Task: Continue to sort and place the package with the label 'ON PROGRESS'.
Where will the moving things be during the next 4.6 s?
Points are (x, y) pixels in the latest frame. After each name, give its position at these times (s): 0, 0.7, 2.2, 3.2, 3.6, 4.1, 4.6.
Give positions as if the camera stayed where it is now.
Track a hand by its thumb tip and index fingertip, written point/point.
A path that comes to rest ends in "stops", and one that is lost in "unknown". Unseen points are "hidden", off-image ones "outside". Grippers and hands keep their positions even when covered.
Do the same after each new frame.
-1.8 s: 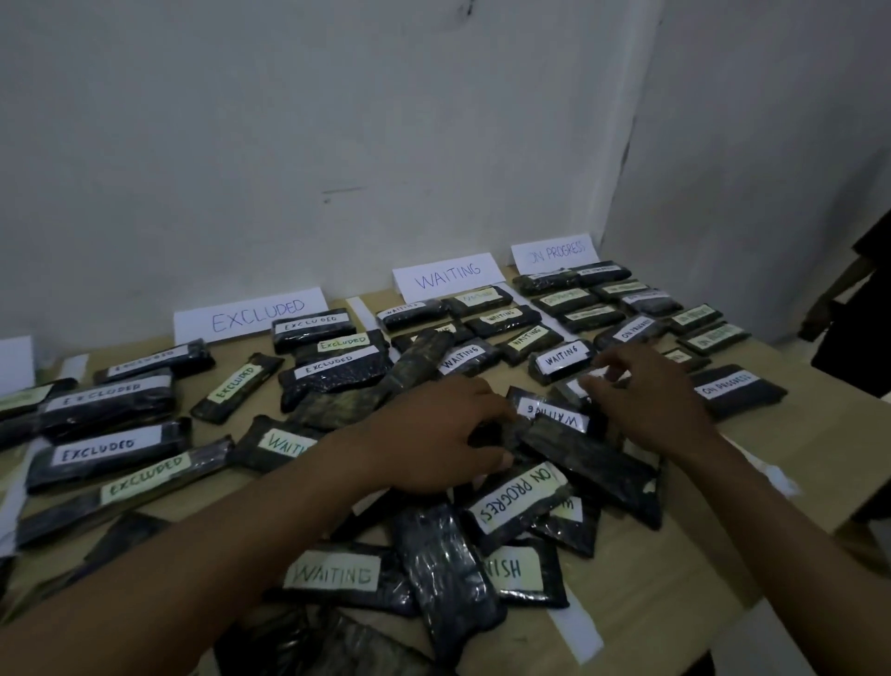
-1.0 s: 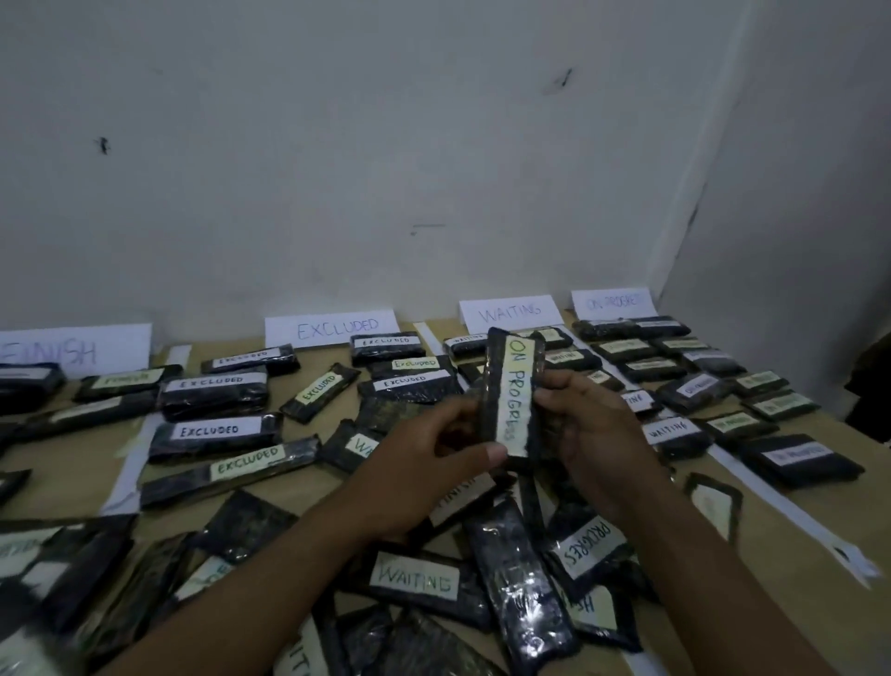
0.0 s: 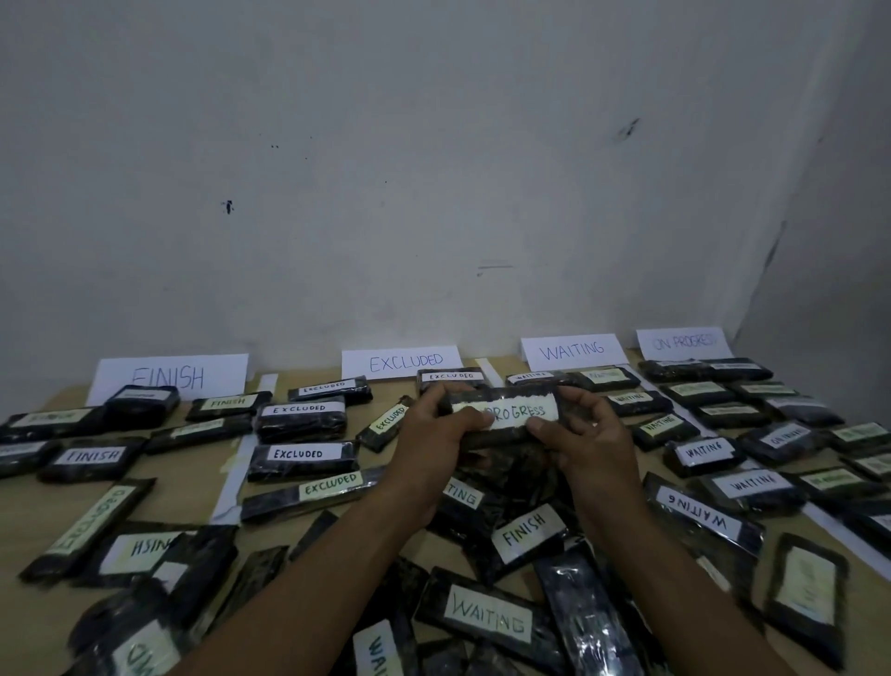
black package with green ON PROGRESS label: (504, 414) (612, 412) outside stops
flat black package with white ON PROGRESS label: (585, 613) (585, 613) (585, 613) (525, 502) (510, 526) (584, 507) outside
black package labeled ON PROGRES!: (667, 599) (667, 599) (660, 604) (705, 584) stops
left hand: (491, 414)/(486, 397) (555, 456)/(551, 420) (629, 556)/(641, 546) (461, 496)/(476, 461) (473, 487)/(471, 458) (560, 512)/(577, 405) (758, 585)/(780, 546)
right hand: (527, 421)/(551, 388) (632, 409)/(651, 379) (695, 612)/(685, 569) (557, 544)/(561, 468) (536, 564)/(559, 538) (586, 538)/(625, 512) outside

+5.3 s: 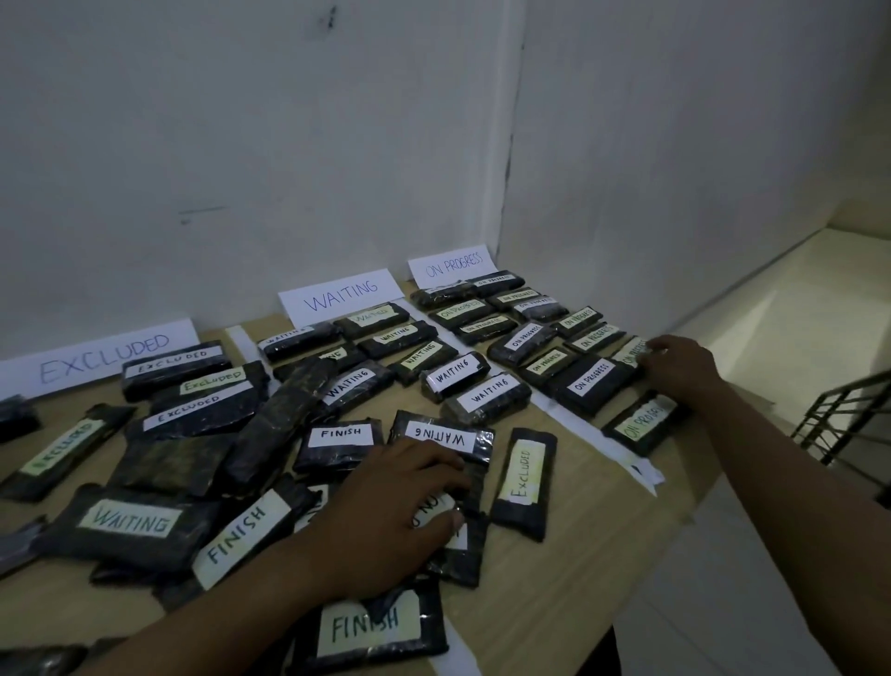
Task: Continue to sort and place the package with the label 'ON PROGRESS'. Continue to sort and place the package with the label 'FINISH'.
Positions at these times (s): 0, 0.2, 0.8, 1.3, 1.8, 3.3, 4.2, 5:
black package labeled FINISH: outside outside outside outside (195, 668) (598, 399) (540, 462) (547, 449)
black package with white WAITING label: (443, 438) (443, 438) (443, 438) (443, 438) (443, 438) (443, 438) (443, 438) (446, 397)
black package with wide green Excluded label: (523, 478) (523, 478) (523, 478) (523, 478) (523, 478) (533, 482) (522, 582) (522, 582)
black package labeled ON PROGRES!: (432, 518) (414, 539) (418, 522) (418, 522) (418, 522) hidden (397, 566) (396, 563)
left hand: (468, 512)/(479, 481) (466, 496)/(477, 474) (171, 636)/(202, 605) (113, 643)/(145, 627) outside/(153, 643) (546, 571)/(562, 487) (454, 498)/(466, 472) (375, 493)/(386, 438)
right hand: (642, 351)/(649, 344) (628, 343)/(632, 339) outside/(256, 644) outside/(182, 661) outside/(256, 543) (615, 401)/(645, 373) (525, 434)/(527, 419) (442, 419)/(448, 392)

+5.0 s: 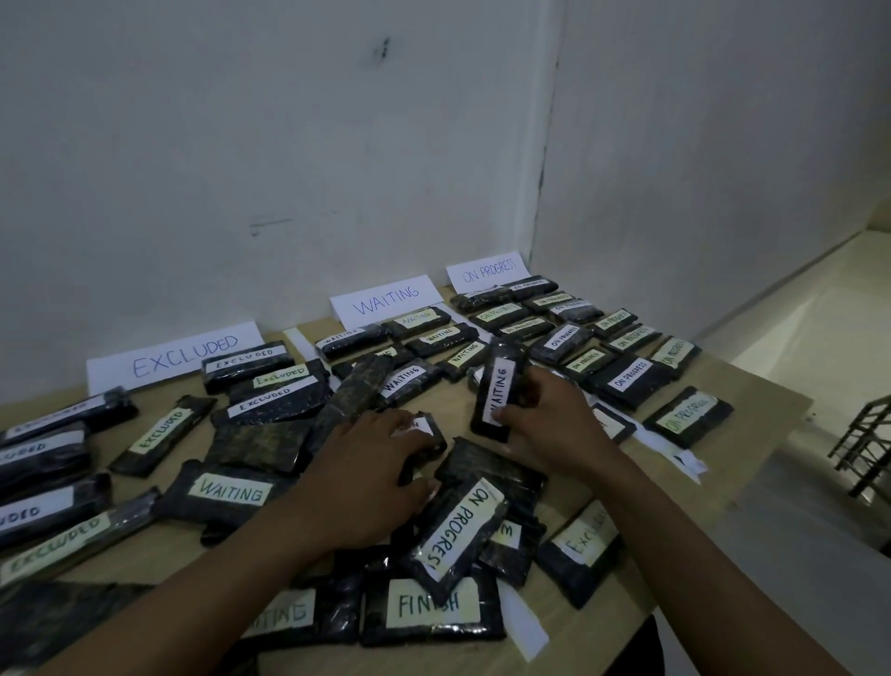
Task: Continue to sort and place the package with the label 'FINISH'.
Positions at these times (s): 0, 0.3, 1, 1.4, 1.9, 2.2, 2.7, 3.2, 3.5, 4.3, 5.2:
black package labeled FINISH: (608, 422) (608, 422) (608, 422) (608, 422) (576, 436) (485, 388) outside outside outside outside outside
black package with white WAITING label: (497, 387) (471, 385) (435, 414) stops
left hand: (439, 470)/(445, 424) (421, 456)/(422, 405) (398, 466)/(392, 421) (396, 474)/(389, 430) (411, 492)/(418, 425) (423, 443)/(403, 354) (49, 468)/(59, 441) outside outside outside outside
right hand: (494, 408)/(498, 384) (463, 408)/(491, 332) (441, 401)/(468, 377) (553, 391)/(546, 380) (570, 433)/(595, 383) (529, 365)/(532, 344) (189, 449)/(183, 452) outside outside outside outside

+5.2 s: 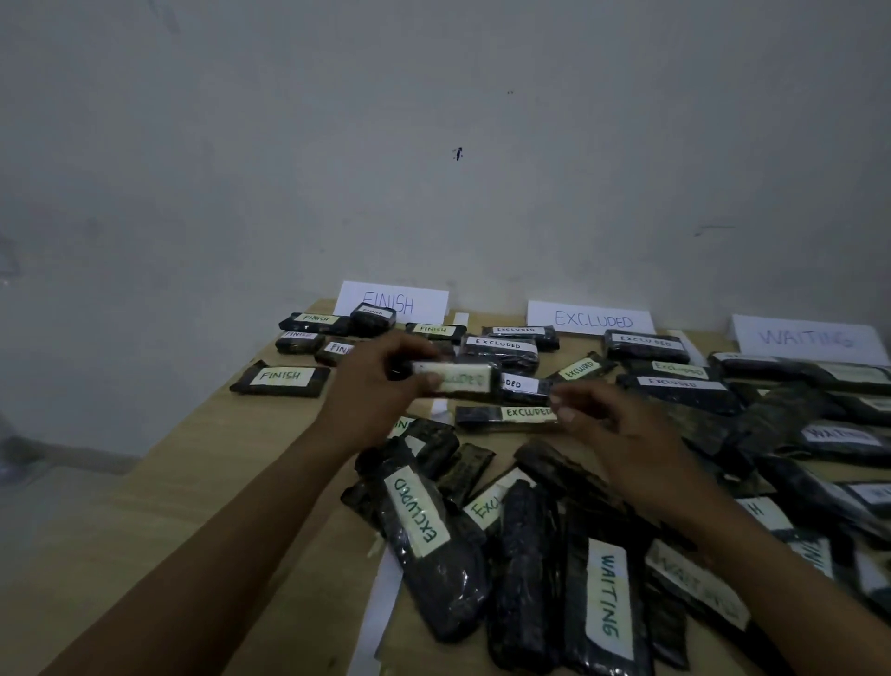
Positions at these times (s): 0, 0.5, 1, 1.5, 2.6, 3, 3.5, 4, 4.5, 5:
narrow black package labeled EXCLUDED: (448, 376) (597, 448) (573, 452) stops
black package labeled FINISH: (408, 428) (401, 425) (395, 423) (367, 363) (393, 385) stops
small brownish package labeled FINISH: (466, 471) (466, 471) (466, 471) (466, 471) (466, 471) (466, 471) (481, 464) (481, 457) (484, 415) (393, 413)
left hand: (436, 378)/(438, 354) (489, 393)/(496, 384) (378, 430)/(404, 396) (374, 379)/(355, 352) (390, 384)/(390, 373) (402, 374)/(403, 369) (493, 476)/(469, 446) (477, 421)/(488, 417) (471, 404)/(482, 391) (384, 399)/(394, 389)
right hand: (559, 408)/(546, 387) (598, 444)/(587, 421) (597, 450)/(581, 439) (596, 458)/(581, 442) (593, 458)/(580, 441) (593, 458)/(579, 442) (594, 455)/(579, 440) (593, 455)/(578, 438) (593, 455)/(579, 438) (569, 457)/(554, 441)

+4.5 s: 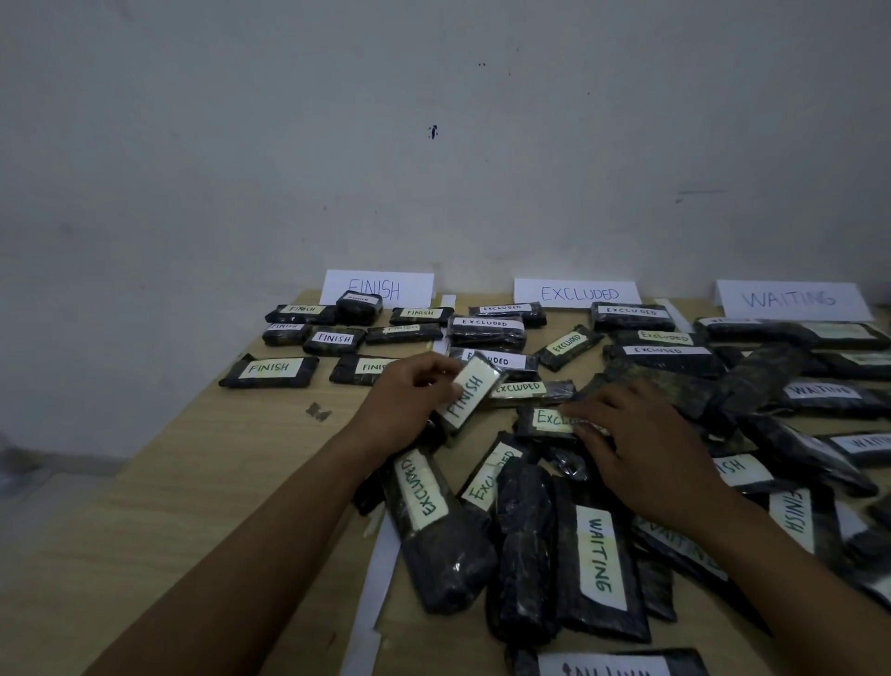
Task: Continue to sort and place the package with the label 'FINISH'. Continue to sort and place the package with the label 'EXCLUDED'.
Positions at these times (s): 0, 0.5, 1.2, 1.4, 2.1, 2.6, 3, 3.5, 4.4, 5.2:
small brownish package labeled FINISH: (468, 392) (379, 395) (373, 398) (383, 399) stops
wide black package labeled FINISH: (382, 448) (382, 448) (382, 448) (382, 448) (397, 431) (340, 427) (352, 455) (354, 444) stops
thick black package with white ON PROGRESS label: (522, 548) (522, 548) (522, 548) (522, 548) (522, 548) (522, 548) (522, 548) (522, 548) (526, 561) (592, 419)
left hand: (457, 383)/(468, 369) (373, 384)/(382, 373) (376, 384)/(377, 380) (393, 419)/(392, 416) (405, 429)/(419, 388) (336, 417)/(357, 394) (365, 441)/(372, 425) (375, 447)/(391, 419) (568, 513)/(552, 450) (551, 418)/(530, 376)
right hand: (580, 425)/(565, 409) (554, 427)/(540, 413) (554, 432)/(542, 421) (554, 434)/(542, 422) (552, 434)/(541, 424) (551, 436)/(541, 430) (550, 435)/(541, 429) (550, 436)/(542, 429) (586, 438)/(566, 422) (594, 460)/(590, 395)

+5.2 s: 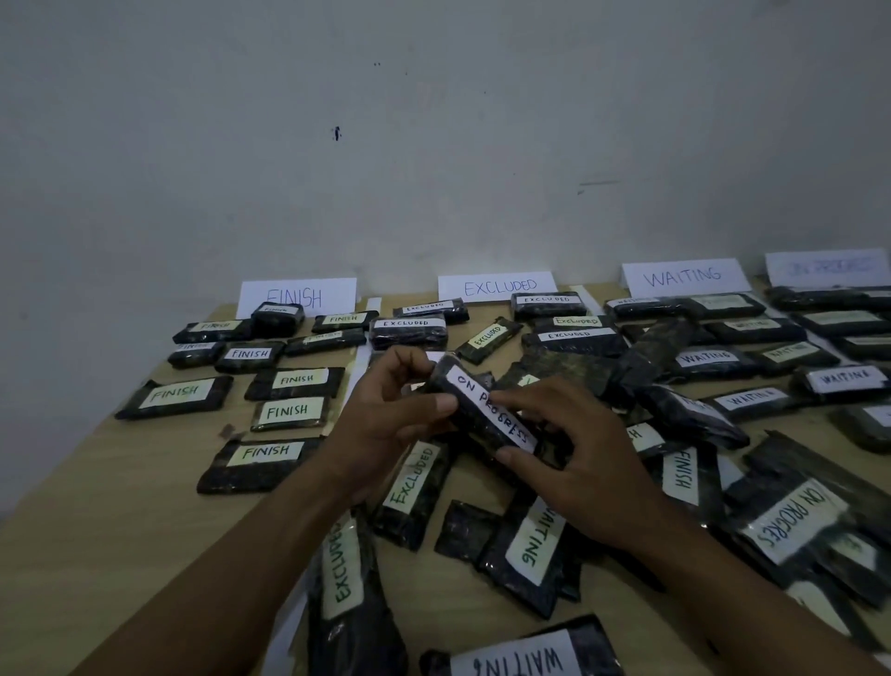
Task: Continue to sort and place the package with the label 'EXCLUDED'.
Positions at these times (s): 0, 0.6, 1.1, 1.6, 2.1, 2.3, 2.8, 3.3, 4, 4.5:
thick black package with white ON PROGRESS label: (490, 410) (491, 412) (523, 383) outside outside outside outside outside outside outside
brownish-black package labeled EXCLUDED: (814, 467) (814, 467) (814, 467) (814, 467) (814, 467) (814, 467) (814, 467) (814, 467) (830, 468) (842, 434)
left hand: (452, 413)/(433, 374) (446, 434)/(439, 378) (499, 423)/(475, 370) (802, 433)/(796, 376) outside outside outside outside (805, 480)/(812, 474) (707, 493)/(707, 478)
right hand: (498, 448)/(491, 386) (510, 429)/(514, 369) (533, 384)/(570, 312) outside outside outside outside outside (878, 491)/(850, 457) (871, 449)/(865, 411)

